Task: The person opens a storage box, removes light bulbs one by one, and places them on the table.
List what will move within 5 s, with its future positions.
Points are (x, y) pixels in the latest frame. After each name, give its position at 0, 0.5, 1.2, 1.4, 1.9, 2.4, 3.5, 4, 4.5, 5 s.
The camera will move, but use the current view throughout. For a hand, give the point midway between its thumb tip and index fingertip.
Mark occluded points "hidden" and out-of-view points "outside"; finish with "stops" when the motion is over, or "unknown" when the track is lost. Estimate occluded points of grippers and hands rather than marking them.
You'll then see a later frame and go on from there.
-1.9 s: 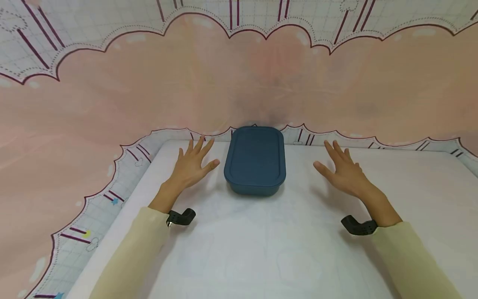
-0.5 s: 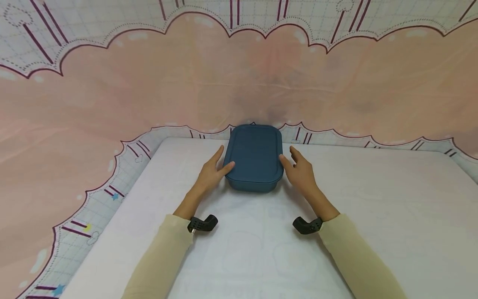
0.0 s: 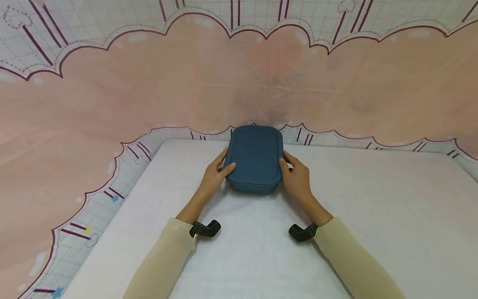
dark blue box lid: (255, 154) (255, 154) (256, 150) (256, 148) (243, 142) (224, 140) (190, 154) (185, 159) (186, 168) (188, 173)
left hand: (226, 155) (227, 155) (227, 151) (226, 151) (209, 143) (189, 144) (156, 156) (151, 161) (153, 167) (156, 171)
right hand: (278, 155) (278, 154) (279, 149) (281, 146) (267, 140) (246, 141) (208, 156) (202, 160) (203, 171) (204, 174)

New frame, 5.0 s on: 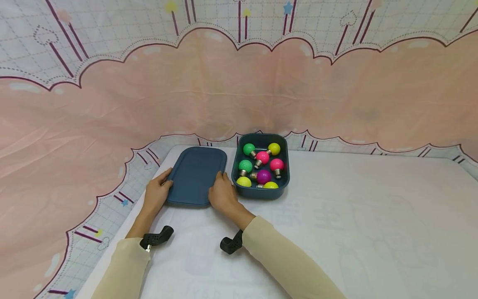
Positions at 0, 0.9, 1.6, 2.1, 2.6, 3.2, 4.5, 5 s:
purple light bulb: (263, 176) (263, 176) (263, 176) (263, 176) (263, 176) (261, 177) (286, 153) (303, 149)
left hand: (166, 174) (167, 176) (195, 158) (225, 164) (235, 170) (236, 170) unknown
right hand: (212, 178) (206, 182) (228, 175) (260, 166) (260, 171) (253, 176) (276, 151) (293, 146)

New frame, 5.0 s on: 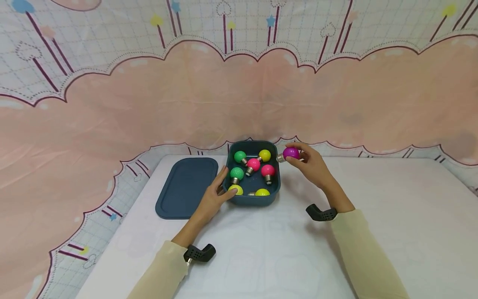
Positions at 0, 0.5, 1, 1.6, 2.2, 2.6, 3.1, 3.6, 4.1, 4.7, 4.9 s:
purple light bulb: (291, 154) (301, 158) (301, 165) stops
right hand: (282, 152) (296, 154) (294, 160) stops

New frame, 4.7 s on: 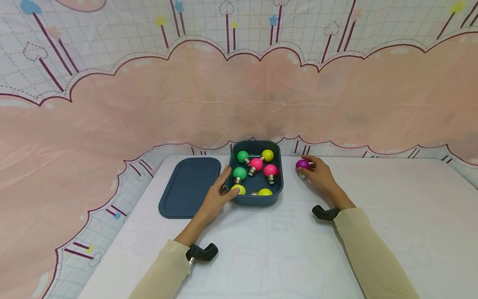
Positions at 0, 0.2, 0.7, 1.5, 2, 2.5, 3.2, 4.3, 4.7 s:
yellow light bulb: (238, 189) (238, 189) (238, 189) (238, 189) (238, 189) (238, 189) (241, 184) (262, 159) (289, 152)
right hand: (295, 162) (296, 162) (298, 161) (270, 157) (239, 178) (232, 189) (234, 184) (255, 159) (281, 150)

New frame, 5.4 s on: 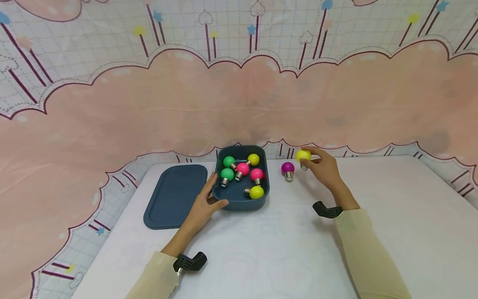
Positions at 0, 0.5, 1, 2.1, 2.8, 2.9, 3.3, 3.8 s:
yellow light bulb: (303, 157) (308, 166) (306, 169) (301, 169) (304, 169) stops
right hand: (296, 153) (301, 162) (299, 165) (300, 161) (299, 166) stops

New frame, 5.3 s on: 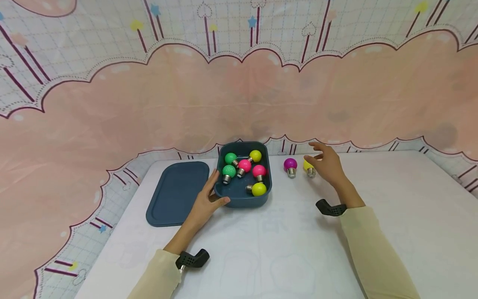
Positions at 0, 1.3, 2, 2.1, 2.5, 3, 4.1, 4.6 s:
yellow light bulb: (258, 189) (258, 189) (250, 188) (248, 187) (244, 184) (240, 182) (255, 159) (282, 151)
right hand: (302, 150) (239, 169) (237, 174) (237, 176) (235, 177) (230, 182) (248, 159) (277, 151)

